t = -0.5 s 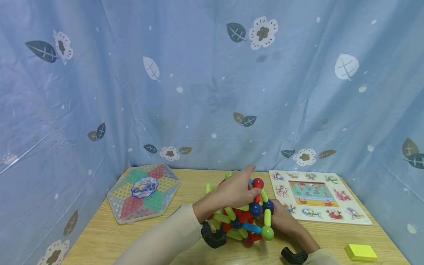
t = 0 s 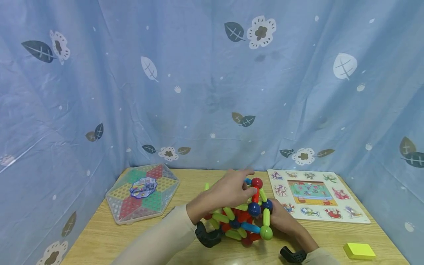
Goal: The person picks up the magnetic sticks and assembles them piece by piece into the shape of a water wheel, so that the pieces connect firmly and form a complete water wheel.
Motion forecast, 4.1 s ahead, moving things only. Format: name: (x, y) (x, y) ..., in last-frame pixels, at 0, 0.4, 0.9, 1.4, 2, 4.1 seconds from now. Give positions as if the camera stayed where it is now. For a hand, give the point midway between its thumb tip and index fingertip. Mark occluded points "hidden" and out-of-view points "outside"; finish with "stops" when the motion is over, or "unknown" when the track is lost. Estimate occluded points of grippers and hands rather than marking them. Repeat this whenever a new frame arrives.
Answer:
magnetic stick-and-ball water wheel: (240, 213) (238, 210) (237, 210) (237, 209) (236, 209) (232, 197)
light green magnetic stick: (207, 187) (207, 187) (207, 190) (208, 192) (210, 176) hidden
left hand: (257, 182) (218, 173) (209, 190) (215, 192) (212, 175) (258, 228)

